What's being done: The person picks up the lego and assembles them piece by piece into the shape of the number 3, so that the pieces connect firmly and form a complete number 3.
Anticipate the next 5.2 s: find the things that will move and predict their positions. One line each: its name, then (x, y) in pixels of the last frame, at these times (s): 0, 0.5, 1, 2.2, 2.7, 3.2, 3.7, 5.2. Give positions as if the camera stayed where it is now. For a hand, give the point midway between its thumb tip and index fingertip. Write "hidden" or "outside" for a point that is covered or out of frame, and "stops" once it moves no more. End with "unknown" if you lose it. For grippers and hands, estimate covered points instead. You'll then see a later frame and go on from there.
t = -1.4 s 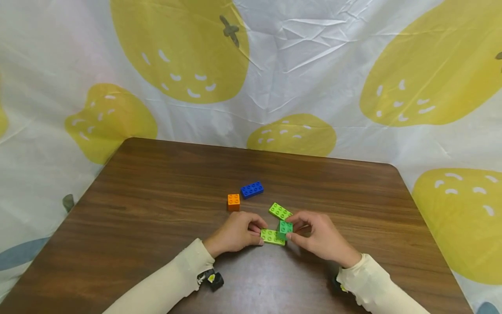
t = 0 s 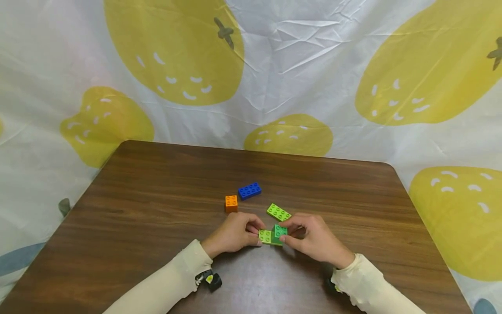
right hand: (281, 230) (279, 230) (279, 230) (280, 222) (274, 213) (270, 202) (266, 195) (256, 188)

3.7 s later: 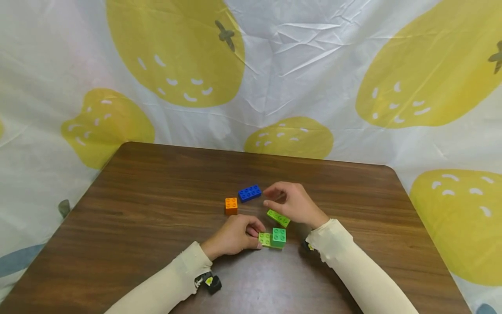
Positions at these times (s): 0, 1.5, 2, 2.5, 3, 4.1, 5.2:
blue rectangular lego brick: (249, 193) (250, 193) (250, 193) (250, 195) (251, 195) (254, 197) (261, 197)
right hand: (266, 197) (256, 190) (255, 189) (257, 190) (258, 191) (262, 193) (269, 197)

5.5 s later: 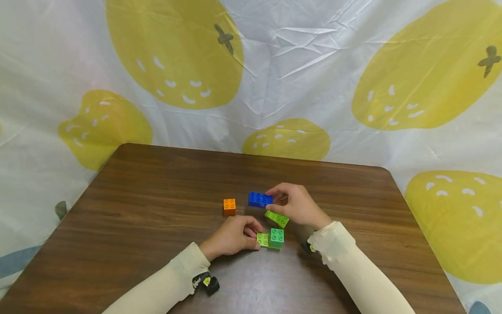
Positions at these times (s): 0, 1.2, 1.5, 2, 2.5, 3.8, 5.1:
blue rectangular lego brick: (261, 200) (266, 214) (267, 217) (270, 223) (272, 228) (273, 232) (272, 232)
right hand: (268, 200) (273, 214) (275, 217) (277, 223) (280, 227) (280, 231) (279, 231)

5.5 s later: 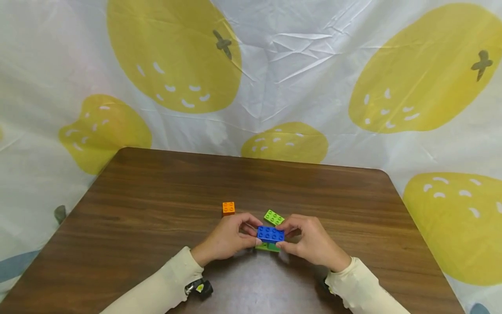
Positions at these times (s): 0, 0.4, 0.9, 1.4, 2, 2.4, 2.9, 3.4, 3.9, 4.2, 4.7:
right hand: (278, 234) (277, 232) (275, 221) (272, 212) (265, 203) (259, 199) (251, 197) (246, 201) (243, 203) (241, 204) (239, 205)

